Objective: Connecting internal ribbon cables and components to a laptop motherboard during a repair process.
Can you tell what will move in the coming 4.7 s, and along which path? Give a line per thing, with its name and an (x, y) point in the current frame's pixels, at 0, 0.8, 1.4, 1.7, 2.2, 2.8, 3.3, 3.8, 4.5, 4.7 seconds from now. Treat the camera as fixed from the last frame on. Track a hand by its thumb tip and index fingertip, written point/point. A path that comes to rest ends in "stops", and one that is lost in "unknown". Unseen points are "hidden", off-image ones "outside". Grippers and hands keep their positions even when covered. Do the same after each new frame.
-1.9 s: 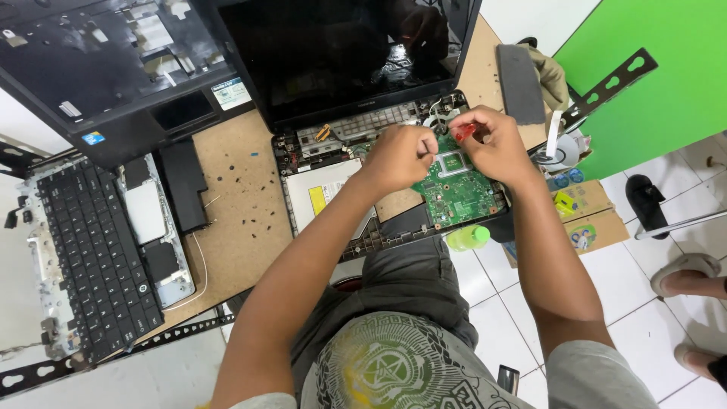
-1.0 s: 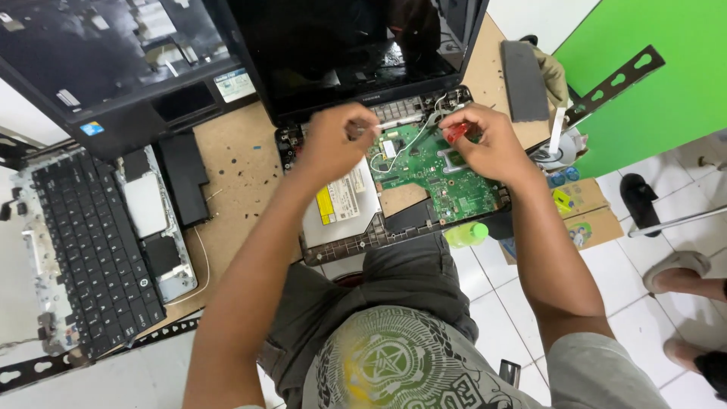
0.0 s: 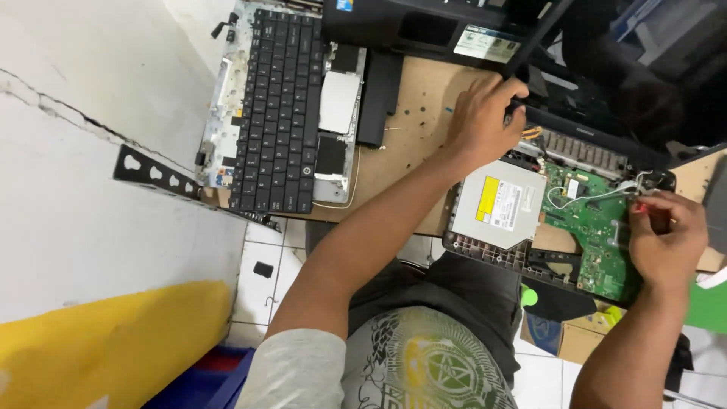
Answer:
red-handled screwdriver: (643, 208) (641, 209) (642, 210) (643, 211) (642, 211) (653, 210) (656, 210) outside (648, 264) (658, 273)
left hand: (521, 112)/(524, 103) (522, 117)/(523, 106) (520, 116)/(523, 108) (521, 117)/(524, 108) (521, 117)/(525, 110) (530, 110)/(536, 99) (552, 136)/(562, 132) (550, 163)/(557, 146) stops
right hand: (640, 207)/(641, 206) (640, 208)/(633, 212) (641, 212)/(639, 209) (641, 212)/(642, 209) (641, 212)/(642, 208) (654, 211)/(652, 203) (650, 211)/(657, 202) outside (641, 247)/(639, 230) (648, 253)/(646, 234)

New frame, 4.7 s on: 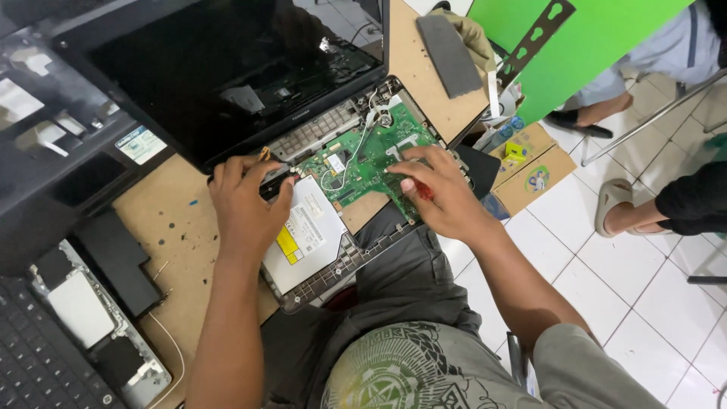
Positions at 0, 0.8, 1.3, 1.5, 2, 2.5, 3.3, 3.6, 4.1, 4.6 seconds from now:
red-handled screwdriver: (420, 187) (405, 199) (368, 221) (396, 204) (500, 111) (483, 59) (468, 45) (466, 25) (455, 27) (459, 40)
left hand: (287, 181)/(277, 169) (326, 201)/(320, 187) (295, 189)/(288, 177) (296, 187)/(285, 173) (296, 189)/(287, 172) stops
right hand: (402, 181)/(388, 169) (386, 192)/(375, 177) (347, 217)/(331, 213) (375, 196)/(362, 186) (485, 101)/(488, 85) (482, 56)/(466, 57) (459, 49)/(451, 40) (460, 20)/(446, 31) (442, 25)/(439, 41) (445, 39)/(442, 49)

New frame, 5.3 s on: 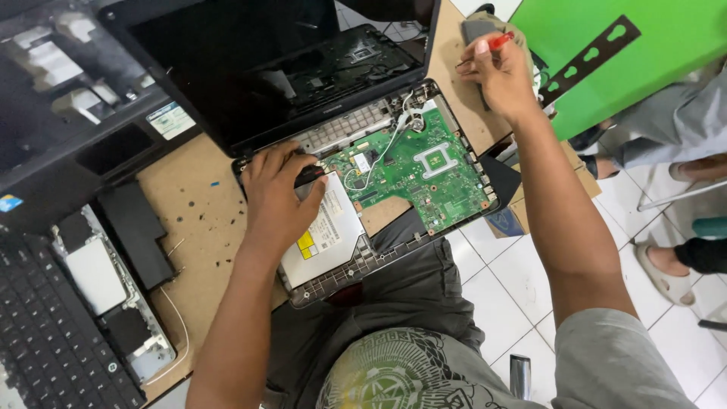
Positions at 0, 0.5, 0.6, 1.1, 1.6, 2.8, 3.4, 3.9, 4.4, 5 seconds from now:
red-handled screwdriver: (490, 48) (491, 38) (492, 37) (495, 36) (494, 34) (506, 49) (503, 56) (528, 55) (498, 115) (466, 134)
black Toshiba laptop screen lid: (284, 59) (284, 59) (284, 59) (284, 59) (284, 59) (284, 59) (284, 59) (284, 59) (284, 59) (305, 43)
left hand: (321, 181)/(314, 160) (321, 181)/(313, 162) (322, 182)/(313, 163) (321, 182)/(314, 163) (321, 183)/(313, 163) (322, 183)/(313, 166) (321, 183)/(312, 167) (322, 159)/(319, 151) outside outside
right hand: (478, 40)/(470, 57) (483, 34)/(473, 48) (483, 31)/(473, 48) (473, 53)/(481, 48) (474, 49)/(483, 45) (476, 57)/(486, 54) (476, 68)/(484, 63) (495, 58)/(504, 55) (490, 103)/(476, 103) (439, 126)/(437, 126)

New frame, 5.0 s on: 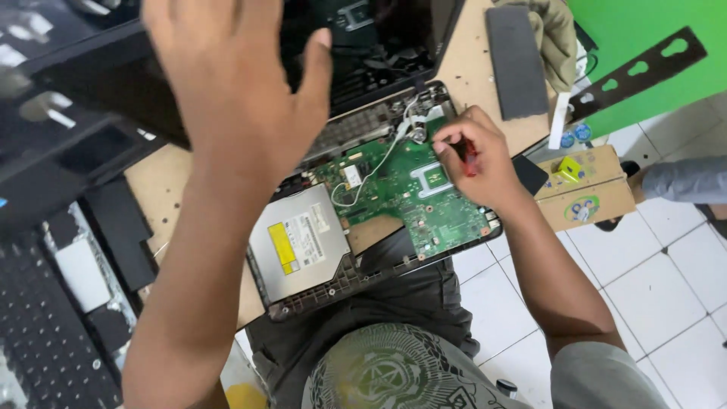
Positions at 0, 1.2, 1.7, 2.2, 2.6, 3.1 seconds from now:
red-handled screwdriver: (468, 156) (459, 158) (464, 160) (459, 159) (401, 181) (413, 171)
black Toshiba laptop screen lid: (267, 57) (356, 119) (325, 90) (291, 58) stops
left hand: (319, 18)/outside (355, 169)/(354, 136) unknown
right hand: (439, 142)/(435, 144) (438, 149)/(429, 148) (436, 149)/(433, 151) (429, 146)/(431, 143) (384, 175)/(372, 159) (387, 166)/(388, 159)

